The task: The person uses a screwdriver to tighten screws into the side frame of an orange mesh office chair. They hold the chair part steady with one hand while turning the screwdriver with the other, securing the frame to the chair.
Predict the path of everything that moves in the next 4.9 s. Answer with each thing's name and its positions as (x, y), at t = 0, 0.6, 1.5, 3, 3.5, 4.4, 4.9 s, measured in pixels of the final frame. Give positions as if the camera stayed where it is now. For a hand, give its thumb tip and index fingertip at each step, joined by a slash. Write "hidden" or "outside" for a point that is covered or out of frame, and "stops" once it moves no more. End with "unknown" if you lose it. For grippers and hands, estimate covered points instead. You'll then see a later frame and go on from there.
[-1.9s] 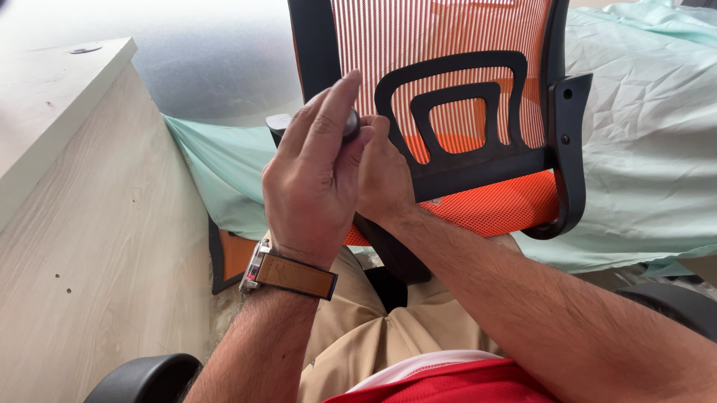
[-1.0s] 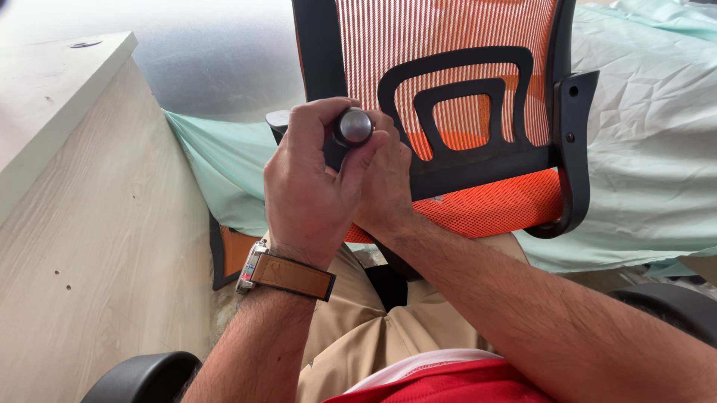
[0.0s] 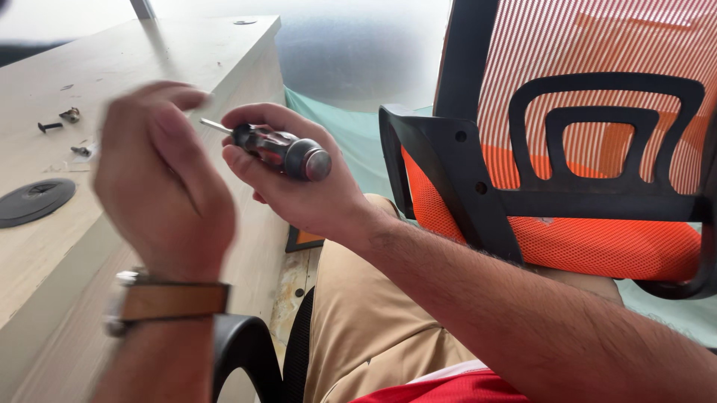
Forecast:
red and black screwdriver: (272, 148) (263, 162) (404, 134) (427, 152) (434, 152) (467, 128) (469, 128)
small metal screw: (81, 150) hidden hidden (394, 129) (400, 129) (428, 150) (446, 145)
orange mesh office chair: (588, 148) (588, 148) (588, 148) (566, 140) (568, 143) stops
left hand: (184, 119)/(198, 110) (167, 164)/(105, 146) (266, 130)/(269, 123) (381, 132)/(374, 129) (386, 133)/(379, 129) (417, 152)/(411, 149) (435, 144)/(428, 140)
right hand: (232, 158)/(229, 131) (219, 167)/(222, 144) (356, 112)/(356, 140) (403, 176)/(459, 135) (414, 176)/(449, 160) (443, 142)/(452, 156) (445, 142)/(456, 154)

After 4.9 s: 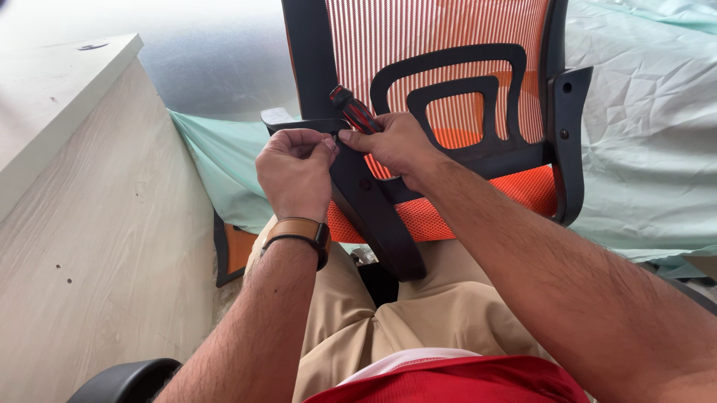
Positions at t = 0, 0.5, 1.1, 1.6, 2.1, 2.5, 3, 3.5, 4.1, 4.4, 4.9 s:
left hand: (327, 138)/(320, 136) (332, 137)/(324, 136) (334, 128)/(322, 126) (327, 132)/(273, 138) (331, 120)/(300, 117) (330, 128)/(325, 142) (298, 134)/(309, 143) (295, 131)/(318, 136) (292, 133)/(322, 138) (298, 127)/(324, 135) (295, 127)/(328, 133)
right hand: (341, 135)/(355, 145) (344, 134)/(357, 146) (346, 134)/(354, 141) (341, 134)/(349, 136) (340, 131)/(347, 133) (340, 136)/(344, 132) (338, 134)/(341, 131) (339, 130)/(343, 129) (339, 133)/(345, 136) stops

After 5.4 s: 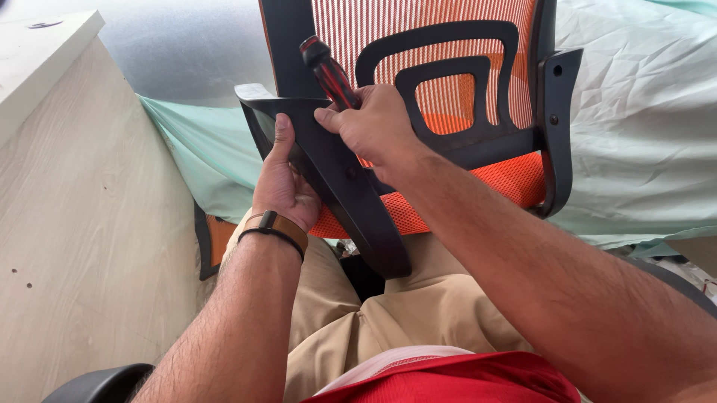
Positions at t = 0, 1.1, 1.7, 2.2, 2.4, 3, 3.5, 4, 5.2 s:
red and black screwdriver: (336, 85) (330, 99) (332, 101) (446, 53) (473, 81) (401, 198) (437, 167) (399, 178) (378, 174)
orange mesh office chair: (437, 103) (437, 101) (435, 102) (397, 102) (406, 105) (434, 103) stops
right hand: (316, 111)/(323, 116) (313, 122)/(329, 112) (316, 123)/(329, 125) (430, 37)/(397, 81) (448, 72)/(421, 98) (360, 201)/(356, 161) (466, 123)/(408, 118) (384, 192)/(367, 158) (363, 181)/(348, 144)

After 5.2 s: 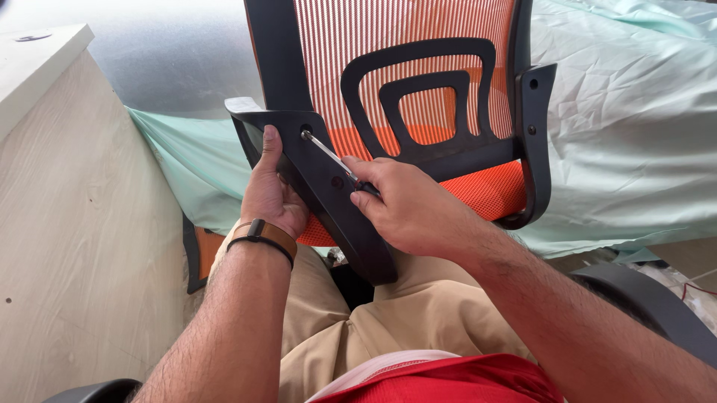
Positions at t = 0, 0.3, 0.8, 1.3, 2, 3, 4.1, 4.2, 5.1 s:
red and black screwdriver: (364, 186) (366, 187) (370, 198) (381, 161) (384, 164) (386, 122) (378, 140) (380, 137) (361, 144)
orange mesh office chair: (419, 115) (420, 116) (419, 115) (415, 99) (418, 103) (402, 77) (386, 101) (387, 100) (397, 95)
left hand: (265, 129)/(297, 139) (266, 129)/(297, 139) (265, 129)/(295, 136) (265, 129)/(297, 137) (293, 124)/(303, 141) (295, 121)/(297, 144) (293, 120)/(295, 143) (293, 121)/(296, 142) (254, 131)/(289, 126)
right hand: (349, 193)/(334, 157) (352, 196)/(338, 161) (349, 182)/(337, 184) (380, 143)/(351, 154) (371, 138)/(344, 151) (450, 49)/(369, 81) (386, 162)/(385, 135) (388, 151)/(392, 126) (367, 142)/(399, 144)

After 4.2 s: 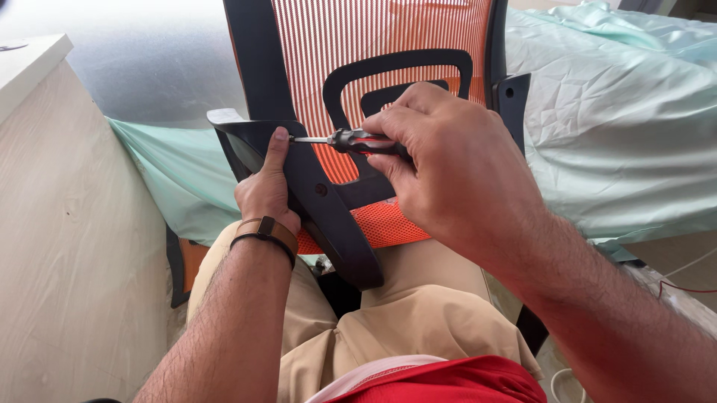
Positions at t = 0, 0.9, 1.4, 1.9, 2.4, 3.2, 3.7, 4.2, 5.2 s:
red and black screwdriver: (361, 142) (343, 149) (357, 158) (356, 176) (361, 182) (356, 191) (358, 199) (357, 194) (371, 172)
orange mesh office chair: (370, 106) (380, 101) (376, 110) (396, 110) (398, 119) stops
left hand: (278, 128)/(282, 149) (238, 139)/(274, 133) (241, 138)/(275, 136) (238, 137)/(273, 139) (235, 136)/(270, 141) stops
right hand: (369, 156)/(372, 131) (349, 147)/(380, 149) (363, 178)/(391, 148) (350, 217)/(371, 144) (344, 223)/(382, 156) (353, 226)/(373, 177) (366, 188)/(356, 210) (352, 214)/(356, 201) (377, 194)/(390, 174)

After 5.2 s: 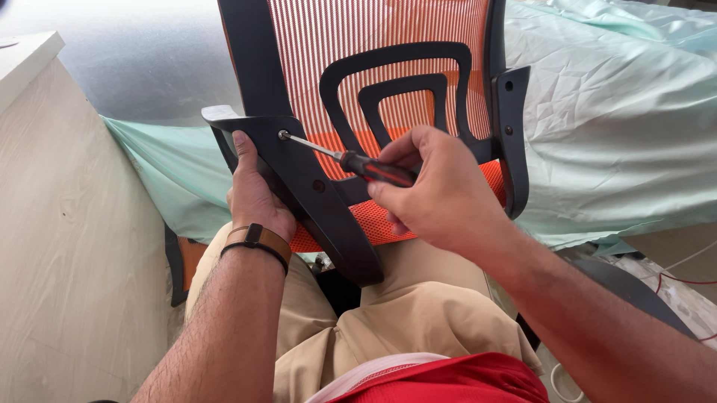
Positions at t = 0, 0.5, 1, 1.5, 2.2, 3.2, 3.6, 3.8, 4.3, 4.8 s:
red and black screwdriver: (370, 169) (358, 150) (369, 129) (373, 133) (366, 132) (366, 120) (370, 110) (373, 110) (372, 114) (363, 101)
orange mesh office chair: (397, 114) (394, 109) (385, 106) (379, 108) (367, 106) (381, 91) (388, 137) (382, 139) (377, 137) (377, 127)
right hand: (376, 191)/(389, 171) (377, 154)/(380, 156) (393, 140)/(404, 121) (391, 158)/(406, 113) (379, 155)/(390, 111) (366, 145)/(392, 51) (380, 125)/(402, 90) (386, 122)/(395, 74) (373, 127)/(400, 67) (370, 92)/(398, 37)

